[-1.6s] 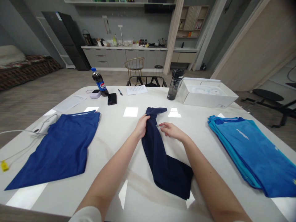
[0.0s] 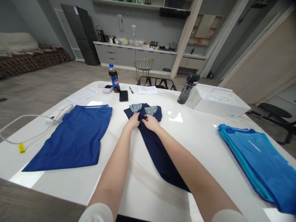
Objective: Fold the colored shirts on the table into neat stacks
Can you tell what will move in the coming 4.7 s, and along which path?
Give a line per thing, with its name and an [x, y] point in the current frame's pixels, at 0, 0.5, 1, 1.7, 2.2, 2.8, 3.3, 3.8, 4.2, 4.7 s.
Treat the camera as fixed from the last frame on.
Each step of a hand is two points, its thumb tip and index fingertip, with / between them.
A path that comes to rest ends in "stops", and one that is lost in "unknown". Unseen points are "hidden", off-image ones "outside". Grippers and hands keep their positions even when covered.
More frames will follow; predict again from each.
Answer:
navy T-shirt with patterned shoulders: [155, 143] [161, 140] [163, 140] [165, 132] [168, 128] [169, 133] [161, 138] [168, 147] [167, 151] [168, 153]
left hand: [139, 122]/[140, 113] [139, 123]/[139, 113] [139, 122]/[141, 115] [152, 115]/[150, 109] [177, 143]/[176, 134] [157, 150]/[163, 152] [148, 174]/[150, 171] [140, 186]/[145, 183] [149, 182]/[147, 178] [164, 141]/[164, 133]
right hand: [143, 120]/[144, 117] [186, 114]/[186, 115] [173, 122]/[173, 119] [174, 118]/[177, 114] [180, 118]/[180, 115] [175, 170]/[175, 165] [168, 182]/[166, 171] [222, 199]/[216, 195] [207, 198]/[201, 191] [177, 143]/[174, 138]

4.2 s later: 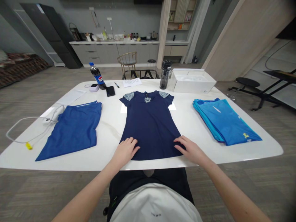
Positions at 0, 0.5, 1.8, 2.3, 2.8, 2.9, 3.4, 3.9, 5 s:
navy T-shirt with patterned shoulders: [149, 125] [151, 126] [149, 124] [149, 126] [146, 129] [146, 129] [143, 127] [144, 129] [143, 126]
left hand: [138, 147]/[136, 146] [147, 118]/[147, 112] [171, 109]/[169, 109] [156, 103]/[156, 107] [146, 116]/[148, 112] [146, 117]/[150, 114] [154, 128]/[160, 125] [154, 127]/[157, 129] [142, 139]/[144, 138]
right hand: [177, 146]/[175, 144] [156, 117]/[155, 115] [170, 97]/[173, 100] [154, 83]/[158, 85] [149, 95]/[149, 94] [149, 98]/[148, 96] [151, 104]/[151, 104] [169, 141]/[172, 141] [158, 145]/[161, 148]

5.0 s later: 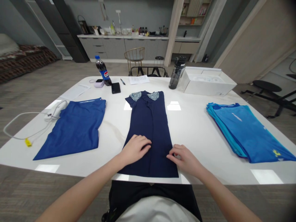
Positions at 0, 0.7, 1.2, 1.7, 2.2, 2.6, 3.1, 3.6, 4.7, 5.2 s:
navy T-shirt with patterned shoulders: [150, 131] [149, 128] [148, 125] [153, 125] [155, 132] [155, 131] [156, 130] [157, 133] [156, 134] [158, 131]
left hand: [149, 146]/[151, 145] [137, 103]/[130, 105] [132, 105]/[131, 104] [151, 102]/[151, 97] [148, 110]/[147, 110] [151, 106]/[151, 108] [155, 114]/[155, 111] [155, 115]/[155, 113] [145, 168]/[150, 164] [151, 158]/[159, 159]
right hand: [167, 156]/[170, 158] [148, 101]/[148, 102] [133, 97]/[131, 97] [152, 89]/[152, 89] [157, 98]/[159, 100] [159, 92]/[160, 92] [157, 103]/[157, 100] [161, 112]/[159, 109] [157, 137]/[153, 138] [162, 149]/[158, 144]

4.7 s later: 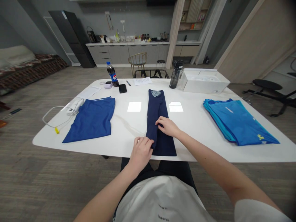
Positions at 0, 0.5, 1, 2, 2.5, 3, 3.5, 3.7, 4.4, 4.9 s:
navy T-shirt with patterned shoulders: [158, 121] [160, 120] [160, 122] [159, 105] [161, 120] [161, 121] [164, 107] [161, 109] [161, 114] [160, 115]
left hand: [149, 146]/[153, 144] [154, 140]/[161, 142] [147, 144]/[157, 148] [152, 105]/[149, 105] [154, 128]/[152, 124] [153, 116]/[152, 116] [155, 94]/[155, 94] [153, 94]/[151, 91] [157, 103]/[158, 99] [158, 105]/[158, 101]
right hand: [159, 126]/[155, 126] [163, 135]/[160, 132] [177, 141]/[170, 143] [169, 104]/[169, 109] [169, 128]/[174, 130] [168, 118]/[170, 119] [175, 95]/[176, 97] [170, 95]/[172, 95] [163, 102]/[162, 100] [160, 105]/[161, 102]

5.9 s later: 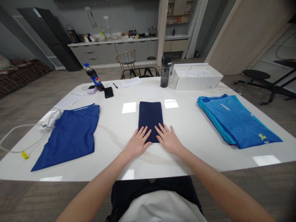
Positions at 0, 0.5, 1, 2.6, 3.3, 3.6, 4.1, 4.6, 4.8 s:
navy T-shirt with patterned shoulders: [151, 121] [151, 121] [151, 125] [239, 117] stops
royal blue polo shirt: [72, 134] [72, 134] [72, 134] [72, 134] [72, 134] [72, 134] [72, 135] [82, 121] [136, 120]
left hand: [151, 143]/[152, 130] [140, 137]/[142, 134] [144, 108]/[140, 108] [225, 96]/[220, 93] [159, 113]/[161, 113] [103, 119]/[105, 116] [76, 117]/[78, 118] [124, 104]/[127, 103] [178, 133]/[177, 134]
right hand: [157, 136]/[155, 127] [167, 137]/[165, 134] [156, 108]/[160, 108] [252, 94]/[255, 94] [164, 114]/[163, 115] [126, 120]/[126, 122] [123, 119]/[124, 120] [146, 106]/[146, 108] [175, 102]/[175, 104]

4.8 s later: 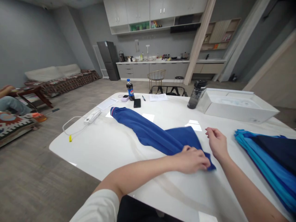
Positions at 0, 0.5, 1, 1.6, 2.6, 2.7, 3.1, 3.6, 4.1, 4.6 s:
royal blue polo shirt: [160, 137] [191, 165] [182, 166] [175, 159] [170, 155] [171, 155] [171, 157] [168, 152] [163, 150] [172, 145]
left hand: [207, 168]/[205, 169] [175, 129]/[168, 124] [185, 132]/[183, 124] [178, 127]/[175, 122] [159, 118]/[160, 119] [161, 119]/[160, 119] [168, 126]/[167, 125] unknown
right hand: [206, 129]/[204, 131] [196, 162]/[193, 156] [174, 162]/[172, 160] [186, 124]/[187, 126] [165, 124]/[167, 125] [165, 124]/[165, 125] [178, 121]/[179, 120] [172, 123]/[171, 122] [148, 125]/[150, 125] [208, 124]/[207, 130]

